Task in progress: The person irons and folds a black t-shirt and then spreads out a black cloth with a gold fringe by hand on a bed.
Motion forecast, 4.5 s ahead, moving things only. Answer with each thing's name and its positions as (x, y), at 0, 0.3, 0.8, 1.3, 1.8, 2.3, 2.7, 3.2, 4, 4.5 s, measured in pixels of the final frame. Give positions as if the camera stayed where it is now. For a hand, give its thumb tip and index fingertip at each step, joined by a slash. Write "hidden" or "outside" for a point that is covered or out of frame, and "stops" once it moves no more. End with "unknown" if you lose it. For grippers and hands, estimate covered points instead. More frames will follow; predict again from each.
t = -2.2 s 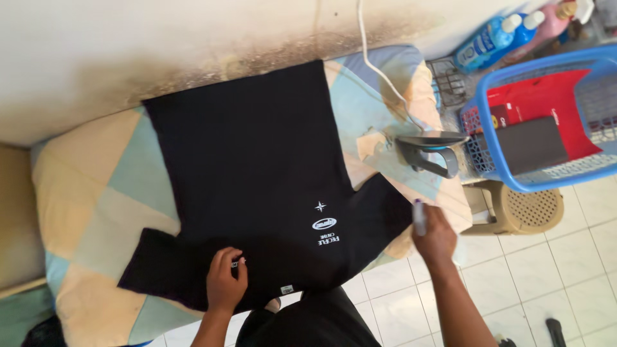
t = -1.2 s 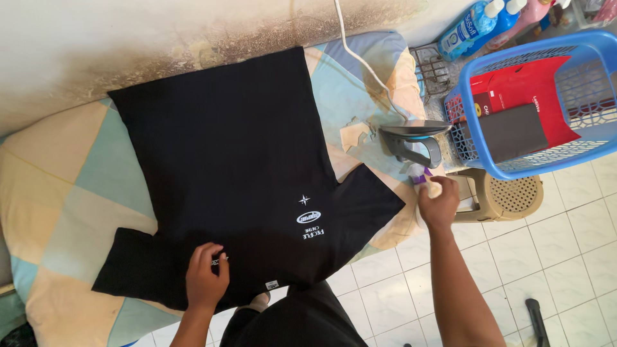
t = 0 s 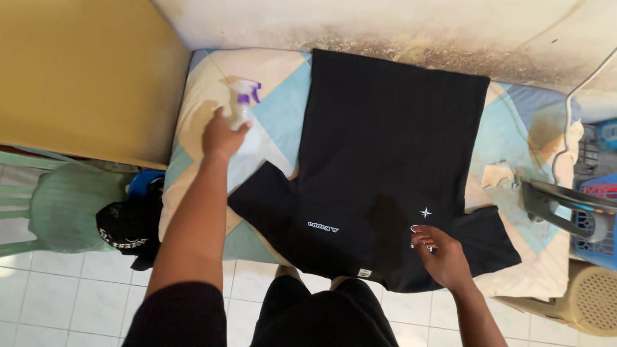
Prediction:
grey corded clothes iron: (569, 207) (569, 207) (567, 168) (379, 149) (344, 89) (341, 69) (437, 129) (423, 116) (477, 90) (482, 93)
white spray bottle with purple trigger: (240, 118) (235, 114) (230, 133) stops
left hand: (252, 130)/(228, 112) (243, 136)/(219, 119) (306, 174)/(288, 164) (307, 174)/(294, 175) (304, 179)/(295, 183) (300, 173)/(291, 177) (300, 168)/(290, 173) (285, 131)/(276, 130) (354, 105)/(335, 67) (333, 103)/(313, 72)
right hand: (415, 242)/(416, 230) (484, 252)/(496, 245) (572, 170)/(585, 171) (353, 149)/(369, 143) (323, 83)/(342, 79) (318, 66)/(338, 61) (421, 123)/(444, 126) (405, 107)/(423, 113) (474, 72)/(491, 82) (476, 72)/(492, 82)

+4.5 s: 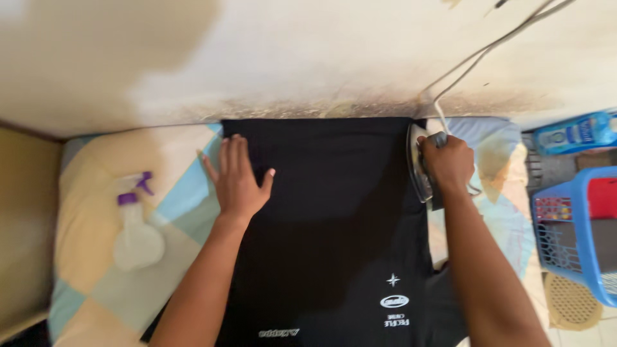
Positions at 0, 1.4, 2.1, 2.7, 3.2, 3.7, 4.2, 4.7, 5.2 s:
grey corded clothes iron: (426, 164) (426, 187) (435, 219) (327, 231) (332, 264) (330, 330) (316, 334) (262, 319) (261, 309)
left hand: (269, 172)/(242, 141) (264, 218)/(245, 218) (255, 226)/(241, 235) (266, 291)/(238, 272) (223, 324)/(206, 330) (243, 309)/(220, 310) (249, 304)/(229, 306) (230, 319)/(222, 320) (228, 317)/(220, 320)
right hand: (419, 137)/(435, 146) (413, 171)/(435, 177) (420, 200)/(440, 203) (299, 234)/(312, 223) (309, 269)/(319, 256) (310, 344)/(329, 328) (293, 346)/(311, 333) (251, 313)/(270, 301) (251, 298)/(269, 293)

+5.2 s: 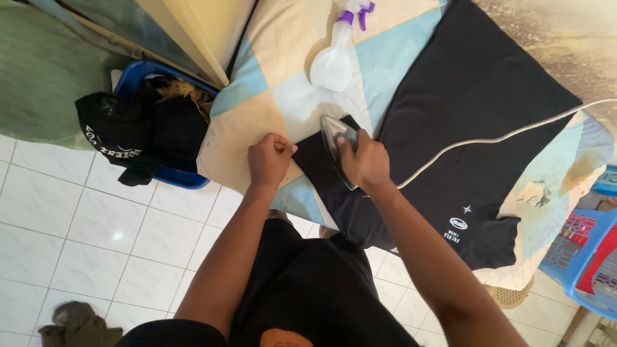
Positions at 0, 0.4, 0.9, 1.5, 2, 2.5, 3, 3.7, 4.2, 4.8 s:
grey corded clothes iron: (344, 151) (345, 147) (370, 171) (356, 171) (344, 145) (337, 157) (377, 172) (377, 161) (344, 156) (350, 170)
left hand: (295, 146)/(285, 145) (290, 149)/(283, 146) (291, 154)/(284, 150) (285, 152)/(279, 149) (262, 132)/(252, 137) (256, 146)/(250, 152) (302, 156)/(287, 158) (292, 148)/(286, 151) (274, 136)/(264, 143) (278, 156)/(266, 167)
right hand: (343, 136)/(356, 141) (341, 132)/(356, 135) (348, 191)/(358, 182) (340, 208)/(345, 194) (314, 152)/(329, 150) (306, 176)/(314, 168) (351, 185)/(361, 178) (356, 157)/(368, 156) (317, 165)/(330, 160) (329, 196)/(333, 185)

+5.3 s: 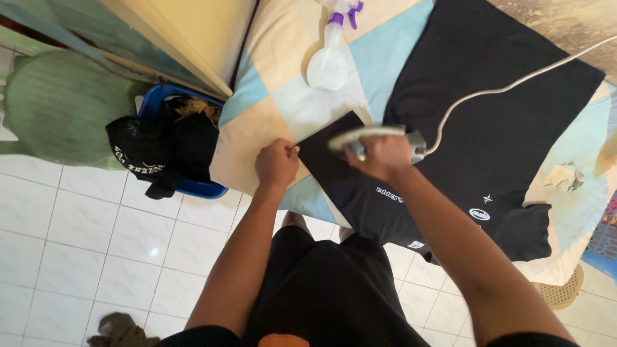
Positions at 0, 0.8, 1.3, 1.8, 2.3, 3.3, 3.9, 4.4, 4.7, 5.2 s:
grey corded clothes iron: (378, 143) outside outside outside outside outside outside outside outside outside
left hand: (297, 147)/(292, 150) (364, 188)/(358, 147) (466, 257)/(461, 233) (502, 258)/(505, 244) (527, 229)/(525, 226) (531, 233)/(526, 229) (520, 234)/(515, 234) (514, 277)/(511, 275) (504, 267)/(501, 266) (499, 252)/(495, 251)
right hand: (347, 159)/(359, 151) (559, 245)/(573, 257) (511, 254)/(518, 255) (593, 272)/(605, 279) (588, 306)/(603, 312) (527, 298)/(537, 297) (538, 255)/(549, 259) (533, 254)/(539, 260) (522, 301)/(527, 297) (594, 274)/(609, 271)

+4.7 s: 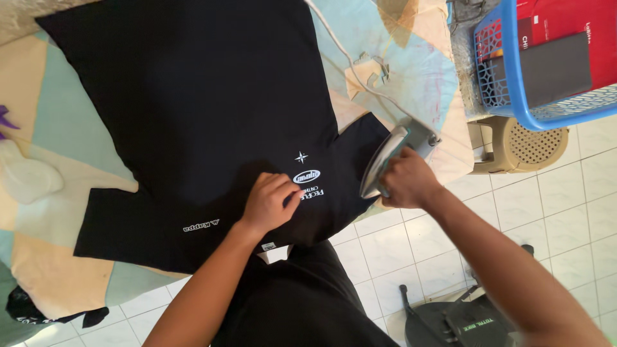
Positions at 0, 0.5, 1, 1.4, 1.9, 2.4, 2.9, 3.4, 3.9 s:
black printed t-shirt: (220, 130) (220, 130) (220, 130) (220, 130) (217, 110) (115, 232) outside (160, 258) (220, 149)
grey corded clothes iron: (397, 157) (465, 103) (399, 51) (370, 38) stops
left hand: (303, 192)/(297, 193) (277, 186)/(272, 188) (204, 229)/(198, 225) (131, 240)/(123, 252) (163, 231)/(162, 232) outside unknown
right hand: (387, 197)/(394, 188) (433, 120)/(450, 105) (434, 68)/(425, 75) (377, 120)/(405, 103) (324, 204)/(314, 199) (452, 239)/(443, 236) unknown

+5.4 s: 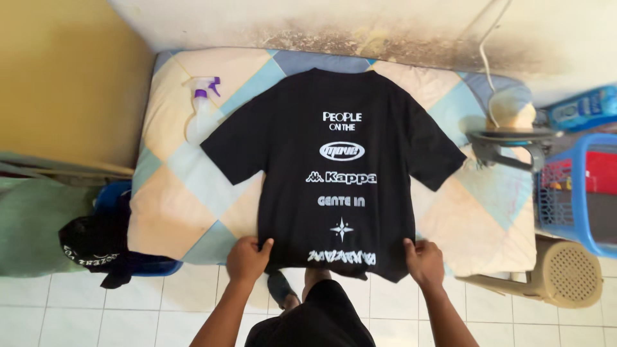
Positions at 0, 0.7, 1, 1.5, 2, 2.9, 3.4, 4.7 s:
black printed t-shirt: (337, 173) (336, 177) (338, 169) (339, 173) (352, 166) (338, 164) (347, 163) (348, 153)
grey corded clothes iron: (511, 147) (511, 147) (511, 147) (511, 147) (511, 147) (553, 102) (545, 111) (545, 111)
left hand: (270, 240)/(259, 245) (255, 254)/(247, 249) (255, 249)/(246, 245) (350, 194)/(348, 192) (435, 153)/(440, 140) (442, 160)/(451, 147) (455, 150)/(454, 148) (436, 126)/(438, 114)
right hand: (406, 240)/(415, 247) (417, 258)/(423, 256) (432, 246)/(441, 246) (433, 179)/(447, 188) (447, 185)/(466, 174) (527, 143)/(515, 141) (448, 177)/(455, 179) (451, 177)/(454, 173)

